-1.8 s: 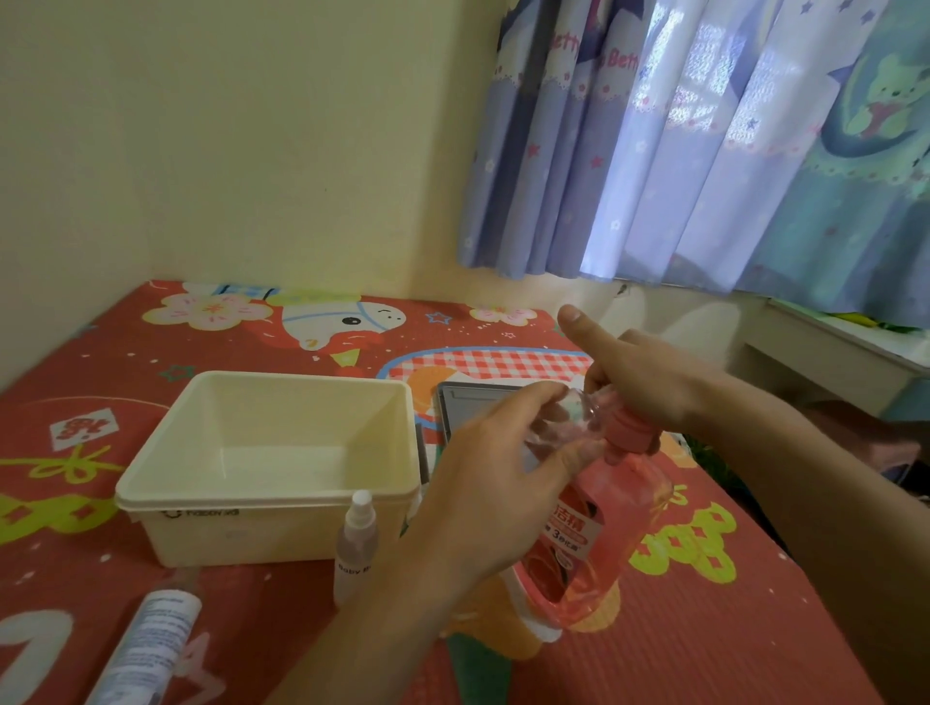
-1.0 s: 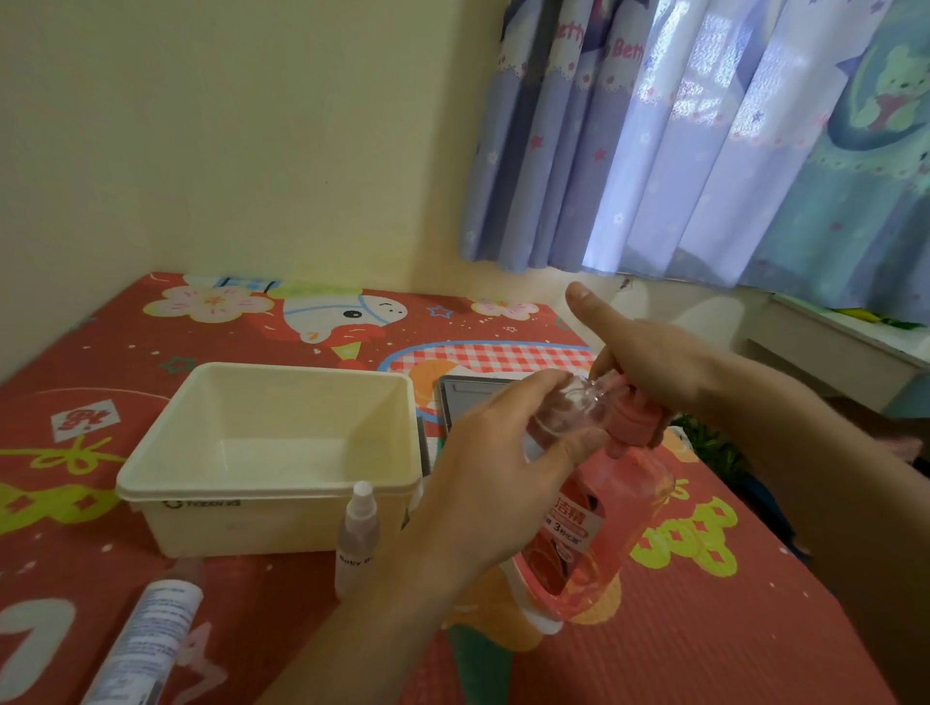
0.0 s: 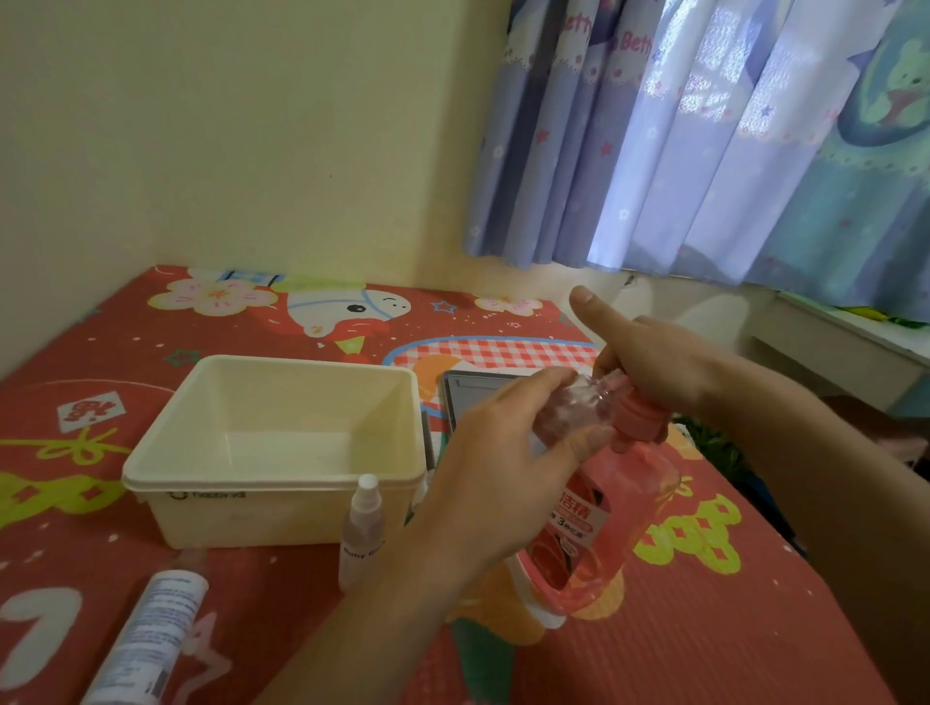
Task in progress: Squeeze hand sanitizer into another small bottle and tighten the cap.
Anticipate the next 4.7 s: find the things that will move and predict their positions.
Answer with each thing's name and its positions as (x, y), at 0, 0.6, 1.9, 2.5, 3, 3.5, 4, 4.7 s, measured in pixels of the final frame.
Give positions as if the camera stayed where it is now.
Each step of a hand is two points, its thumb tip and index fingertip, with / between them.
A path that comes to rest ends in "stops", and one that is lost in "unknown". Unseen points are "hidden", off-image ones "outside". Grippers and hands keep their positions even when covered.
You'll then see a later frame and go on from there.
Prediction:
left hand: (605, 426)/(574, 360) (603, 425)/(575, 368) (605, 427)/(577, 364) (609, 428)/(584, 378) (610, 427)/(590, 378) (612, 423)/(591, 380) (615, 425)/(589, 374) (620, 428)/(593, 384)
right hand: (570, 280)/(583, 367) (571, 283)/(581, 369) (568, 283)/(578, 378) (564, 284)/(599, 388) (566, 285)/(588, 393) (561, 283)/(585, 389) (564, 279)/(590, 391) (558, 297)/(588, 386)

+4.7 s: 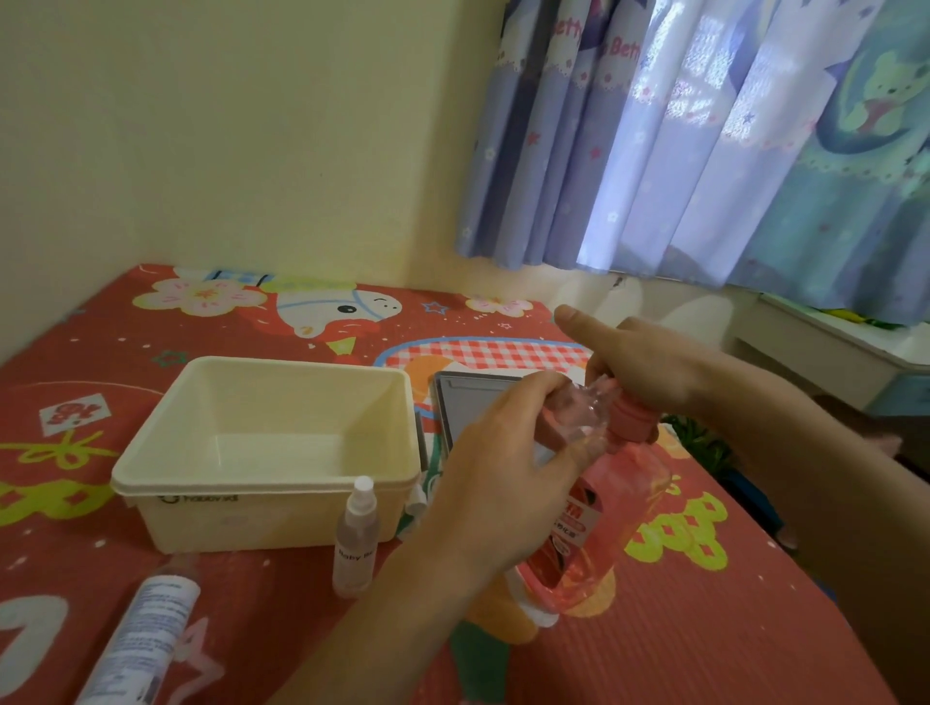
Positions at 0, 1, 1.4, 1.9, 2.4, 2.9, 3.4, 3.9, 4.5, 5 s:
small clear round bottle: (567, 420) (566, 424) (568, 422) (571, 421) (573, 425) (556, 418) (501, 386) (450, 378) (354, 375) (344, 376)
large pink pump bottle: (597, 510) (596, 509) (596, 508) (599, 507) (605, 507) (599, 507) (607, 496) (557, 490) stops
left hand: (613, 428)/(586, 385) (615, 433)/(581, 380) (617, 434)/(581, 379) (624, 431)/(587, 382) (626, 432)/(588, 386) (600, 420)/(564, 389) (537, 393)/(503, 363) (490, 385)/(453, 345) (394, 380)/(353, 343) (382, 382)/(343, 342)
right hand: (553, 299)/(581, 387) (554, 304)/(584, 391) (558, 305)/(580, 386) (565, 320)/(589, 386) (574, 316)/(585, 385) (623, 338)/(597, 379) (634, 414)/(613, 374) (608, 354)/(604, 329) (447, 522)/(426, 512) (435, 576)/(410, 540)

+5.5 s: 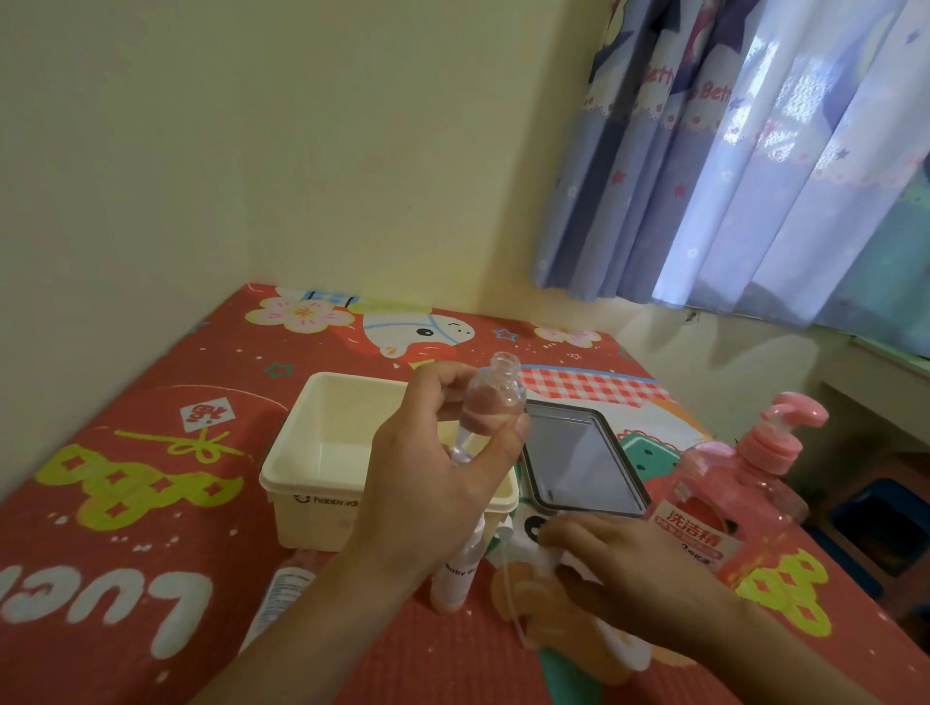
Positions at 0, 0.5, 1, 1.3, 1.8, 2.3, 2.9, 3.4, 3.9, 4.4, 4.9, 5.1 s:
small clear round bottle: (488, 407) (490, 415) (489, 420) (492, 419) (493, 426) (493, 428) (486, 426) (482, 428) (480, 428) (480, 421) (470, 417) (465, 409)
white spray cap with dip tube: (548, 558) (642, 264) (579, 272) (533, 328) (528, 369) (534, 359) (521, 363) (516, 374) (513, 376) (509, 379) (501, 374) (498, 363)
left hand: (525, 418)/(490, 378) (527, 429)/(496, 388) (528, 428)/(499, 396) (530, 431)/(501, 395) (532, 436)/(507, 395) (533, 434)/(508, 394) (526, 428)/(498, 389) (527, 435)/(498, 392) (521, 435)/(495, 388) (512, 435)/(510, 373) (502, 430)/(487, 378) (507, 415)/(482, 360)
right hand: (554, 569)/(538, 545) (628, 275)/(618, 254) (571, 293)/(557, 272) (528, 333)/(518, 332) (510, 374)/(519, 378) (467, 345)/(562, 385) (463, 359)/(489, 363) (486, 378)/(488, 371) (483, 384)/(495, 382) (499, 394)/(483, 381) (483, 383)/(480, 379) (480, 371)/(473, 360)

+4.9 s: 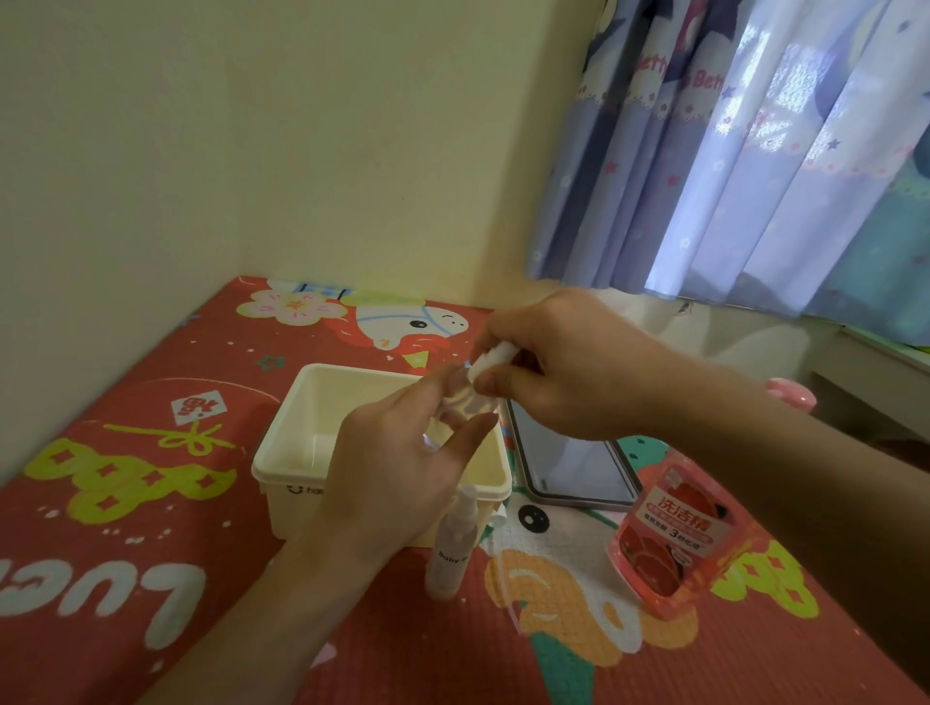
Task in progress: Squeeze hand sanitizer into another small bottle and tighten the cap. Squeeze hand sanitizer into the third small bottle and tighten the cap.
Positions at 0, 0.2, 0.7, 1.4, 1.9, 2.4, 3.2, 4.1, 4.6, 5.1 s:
small clear round bottle: (462, 406) (457, 397) (412, 501) (400, 559) (402, 568) (397, 550) stops
large pink pump bottle: (684, 517) (684, 517) (684, 517) (684, 517) (684, 517) (684, 517) (684, 517) (714, 513) (701, 511) (674, 507)
white spray cap with dip tube: (493, 362) (489, 351) (439, 443) (412, 513) stops
small bottle with white and blue label: (271, 594) (271, 594) (271, 594) (282, 615) (286, 620) (344, 527) (603, 426) (651, 435) (642, 424) (639, 419)
left hand: (494, 418)/(479, 367) (498, 403)/(473, 349) (322, 400)/(332, 421) (331, 584)/(274, 580) (325, 593)/(302, 571) (360, 512)/(350, 453) (635, 432)/(610, 410) (684, 419)/(678, 411) (691, 443)/(641, 405) (672, 437)/(644, 383)
right hand: (474, 372)/(472, 368) (471, 359)/(464, 348) (411, 454)/(411, 434) (386, 522)/(389, 503) (391, 521)/(390, 508) (434, 437)/(434, 447) (741, 328)/(728, 383) (691, 368)/(703, 406) (676, 387)/(665, 402) (672, 398)/(661, 418)

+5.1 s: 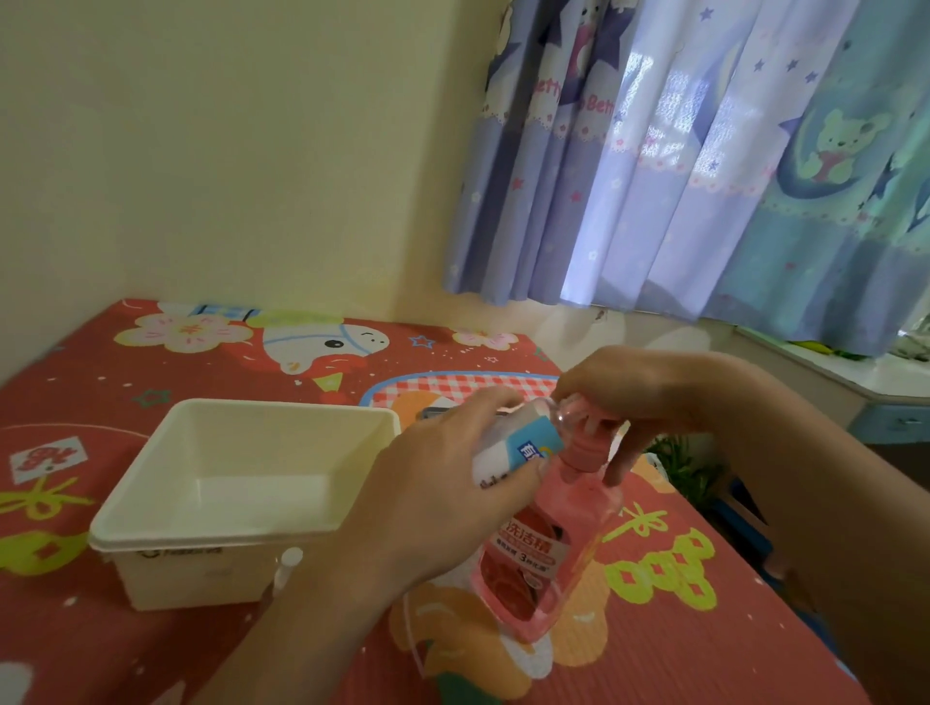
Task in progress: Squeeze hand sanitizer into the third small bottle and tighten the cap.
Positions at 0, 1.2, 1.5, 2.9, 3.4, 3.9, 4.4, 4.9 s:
large pink pump bottle: (549, 535) (539, 545) (538, 546) (534, 544) stops
left hand: (548, 461)/(524, 405) (548, 471)/(517, 406) (546, 479)/(516, 414) stops
right hand: (563, 414)/(555, 435) (528, 363)/(541, 426) (532, 358)/(542, 426) (517, 323)/(535, 419) (523, 311)/(530, 413) (520, 309)/(534, 418) (519, 307)/(531, 418) (511, 316)/(531, 409)

